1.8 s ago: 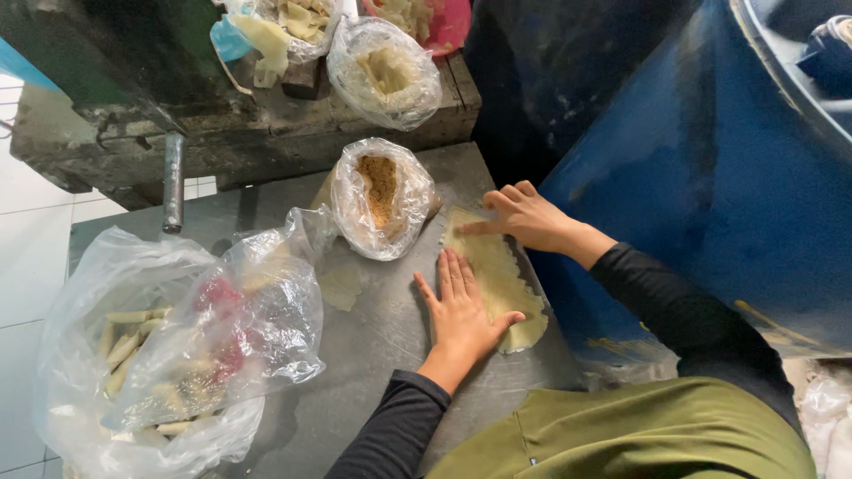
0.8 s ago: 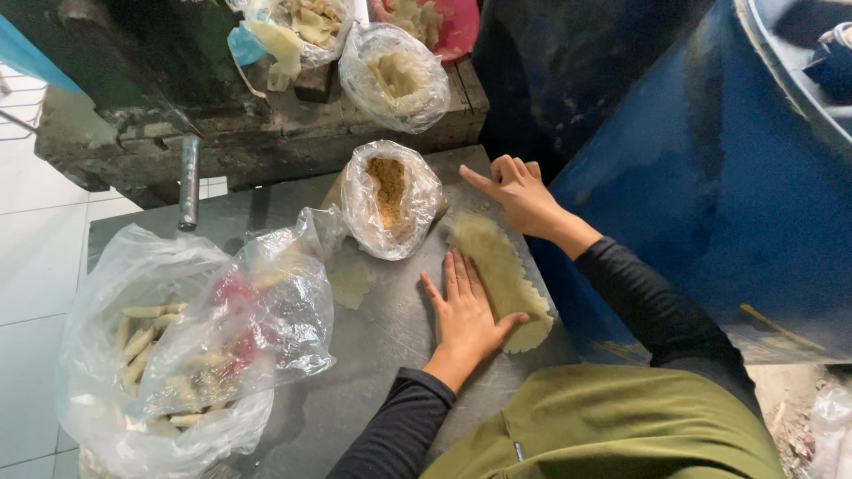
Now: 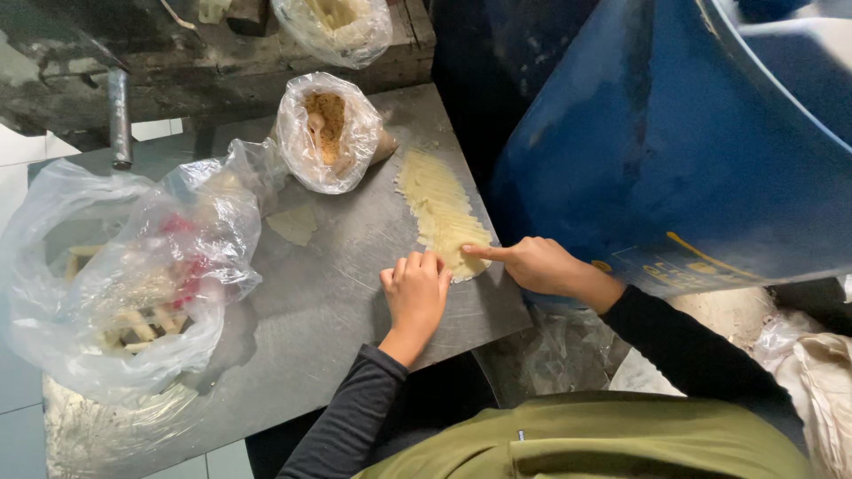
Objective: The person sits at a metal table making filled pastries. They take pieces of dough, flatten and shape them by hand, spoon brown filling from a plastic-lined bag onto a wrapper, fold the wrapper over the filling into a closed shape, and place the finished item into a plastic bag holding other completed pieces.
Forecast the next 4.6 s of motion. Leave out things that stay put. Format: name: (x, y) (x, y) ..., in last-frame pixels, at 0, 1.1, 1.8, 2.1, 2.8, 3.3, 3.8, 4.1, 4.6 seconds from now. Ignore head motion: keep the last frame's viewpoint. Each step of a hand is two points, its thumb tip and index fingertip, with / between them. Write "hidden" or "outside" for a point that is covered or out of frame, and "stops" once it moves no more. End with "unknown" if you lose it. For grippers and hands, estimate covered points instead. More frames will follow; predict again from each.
triangular dough wrapper: (462, 259) (450, 249) (387, 268) (388, 269) (389, 268) (387, 267) stops
small clear plastic spoon: hidden hidden (356, 142) (341, 143) (349, 113) (379, 122) (399, 256) (394, 273) (408, 143)
left hand: (451, 273)/(440, 265) (422, 250)/(432, 249) (368, 283)/(361, 275) (369, 285)/(361, 278) (368, 280)/(364, 279) (365, 276)/(360, 275) (367, 277)/(362, 274) (365, 276)/(359, 271) (366, 273)/(366, 268)
right hand: (515, 262)/(471, 246) (455, 247)/(455, 228) (364, 151)/(358, 136) (349, 163)/(340, 142) (354, 99)/(354, 96) (422, 103)/(417, 105) (434, 240)/(428, 237) (428, 272)/(420, 271) (450, 155)/(444, 140)

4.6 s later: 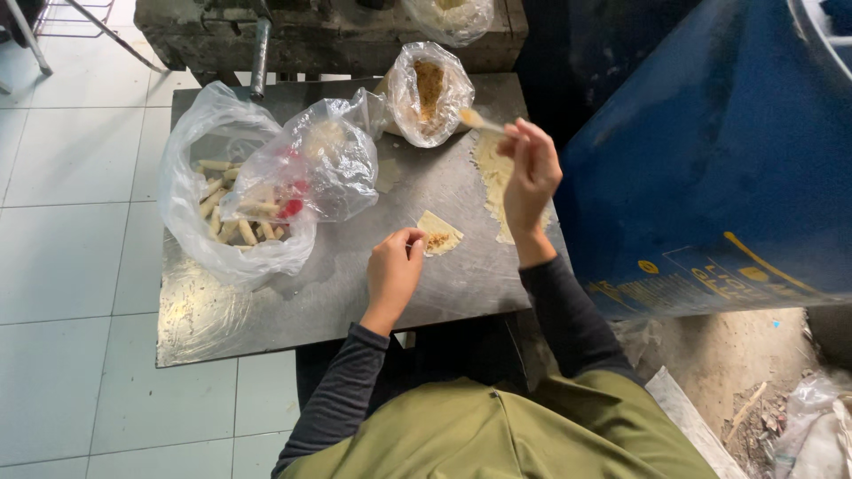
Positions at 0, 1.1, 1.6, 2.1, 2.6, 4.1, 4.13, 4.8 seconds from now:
left hand: (420, 240)/(419, 236) (425, 251)/(430, 247) (423, 230)/(425, 226) (430, 235)/(421, 236) (427, 227)/(420, 228) (261, 207)/(236, 201) (261, 208)/(235, 199) (502, 239)/(495, 232)
right hand: (520, 139)/(517, 125) (449, 249)/(439, 237) (439, 232)/(443, 224) (439, 231)/(444, 224) (441, 221)/(445, 216) (532, 218)/(536, 212) (534, 220)/(539, 214) (544, 216)/(547, 206)

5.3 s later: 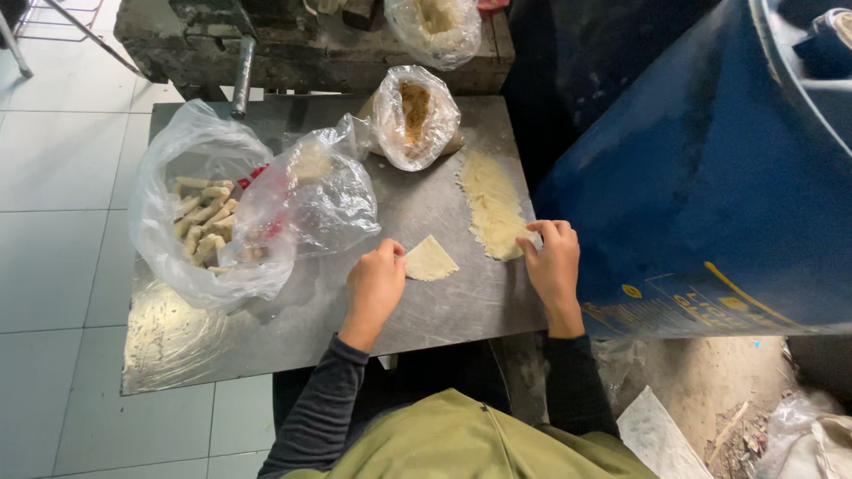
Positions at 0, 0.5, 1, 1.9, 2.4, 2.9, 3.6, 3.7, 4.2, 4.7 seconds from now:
triangular dough wrapper: (429, 261) (403, 266) (403, 266) (403, 266) (403, 266) (403, 266) (408, 267) (410, 266) (395, 275) (397, 277)
triangular dough wrapper: hidden (502, 237) (491, 241) (467, 261) stops
small clear plastic spoon: hidden hidden hidden hidden hidden (422, 103) (442, 123) (443, 121) (445, 235) (424, 279)
left hand: (403, 259)/(397, 253) (471, 269)/(480, 248) (455, 251)/(462, 225) (406, 267)/(390, 257) (402, 120)/(396, 130) (399, 163)/(401, 164) (402, 275)/(392, 270) (405, 272)/(396, 270) (392, 283)/(386, 274) (390, 277)/(385, 268)
right hand: (520, 239)/(532, 227) (524, 236)/(524, 235) (508, 243)/(507, 240) (419, 151)/(419, 133) (416, 85)/(415, 85) (429, 79)/(430, 75) (461, 103)/(455, 108) (472, 103)/(464, 107) (487, 222)/(476, 222) (457, 285)/(448, 285)

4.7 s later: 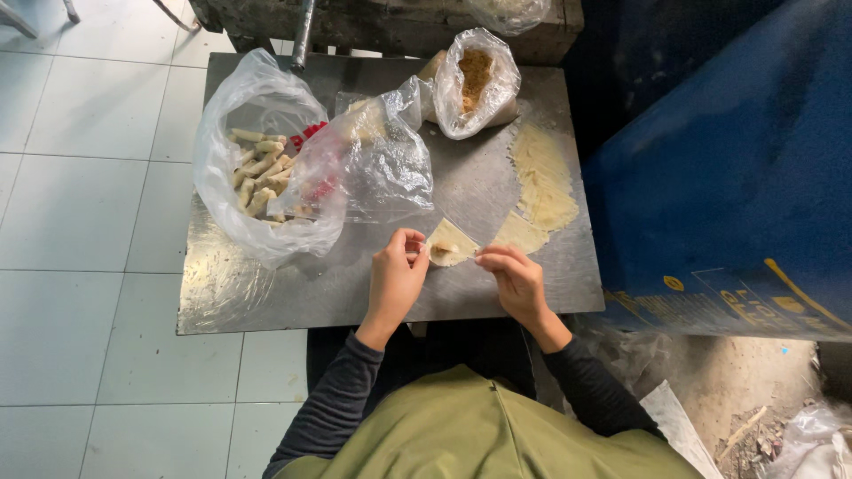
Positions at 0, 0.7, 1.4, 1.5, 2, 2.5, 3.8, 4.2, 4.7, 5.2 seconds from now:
triangular dough wrapper: (450, 245) (455, 244) (453, 240) (452, 240) (445, 234) (442, 233) (454, 228) (458, 226) (462, 219) (458, 231)
small clear plastic spoon: (458, 253) (500, 77) hidden hidden hidden hidden hidden hidden hidden hidden
left hand: (424, 248)/(420, 238) (437, 248)/(432, 238) (440, 270)/(444, 256) (441, 268)/(446, 255) (440, 257)/(442, 256) (434, 236)/(441, 228) (471, 228)/(462, 228) (477, 222)/(471, 221) (482, 210)/(474, 207) (484, 222)/(472, 213)
right hand: (490, 261)/(481, 260) (513, 112)/(515, 87) (474, 252)/(482, 244) (476, 250)/(480, 244) (457, 262)/(451, 249) (455, 236)/(456, 231) (477, 225)/(485, 220) (489, 219)/(492, 211) (493, 214)/(492, 206) (498, 199)/(500, 195)

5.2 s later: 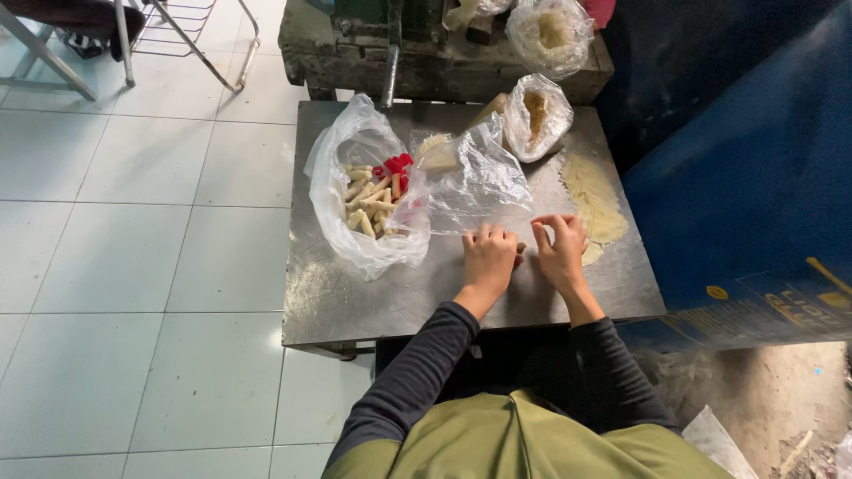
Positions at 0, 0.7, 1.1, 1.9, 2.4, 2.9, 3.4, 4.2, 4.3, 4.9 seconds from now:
triangular dough wrapper: (591, 250) (567, 247) (571, 248) (546, 259) stops
left hand: (523, 248)/(510, 240) (349, 156)/(333, 140) (527, 273)/(509, 264) (504, 262)/(496, 260) (505, 269)/(499, 266) stops
right hand: (533, 227)/(535, 224) (557, 271)/(555, 258) (551, 243)/(550, 238) (495, 120)/(493, 114) (505, 97)/(501, 91) (499, 135)/(505, 127) (494, 138)/(501, 125) (492, 99)/(490, 91) (492, 96)/(490, 89) (531, 100)/(529, 103)

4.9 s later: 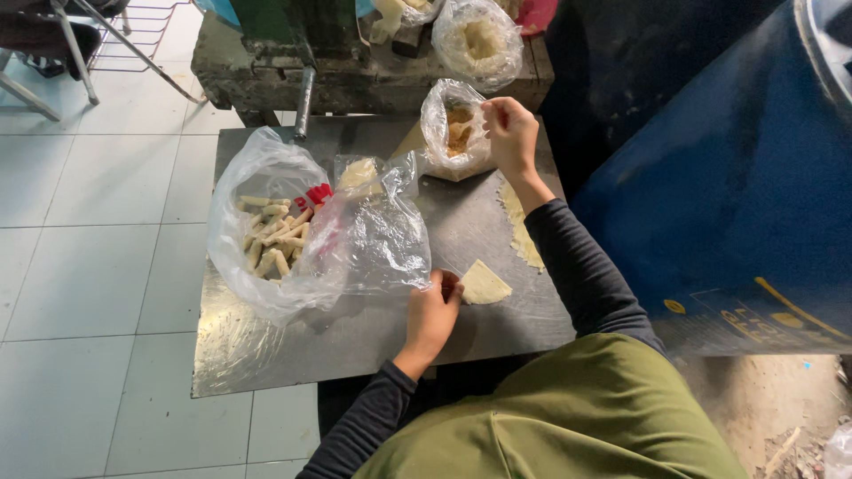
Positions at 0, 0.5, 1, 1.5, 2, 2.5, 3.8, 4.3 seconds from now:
small clear plastic spoon: (471, 122) (479, 120) (468, 136) (504, 141) (496, 273) (481, 292) hidden hidden
left hand: (461, 285)/(454, 282) (456, 286)/(451, 284) (454, 284)/(448, 281) (451, 288)/(447, 283) (451, 287)/(445, 281) (449, 281)/(444, 276) (472, 294)/(467, 290) (468, 307)/(469, 294)
right hand: (484, 106)/(482, 108) (519, 108)/(511, 111) (490, 114)/(481, 121) (557, 128)/(545, 131) (539, 264)/(527, 264) (510, 308)/(502, 303) (497, 289)/(505, 285) (484, 299)/(489, 280)

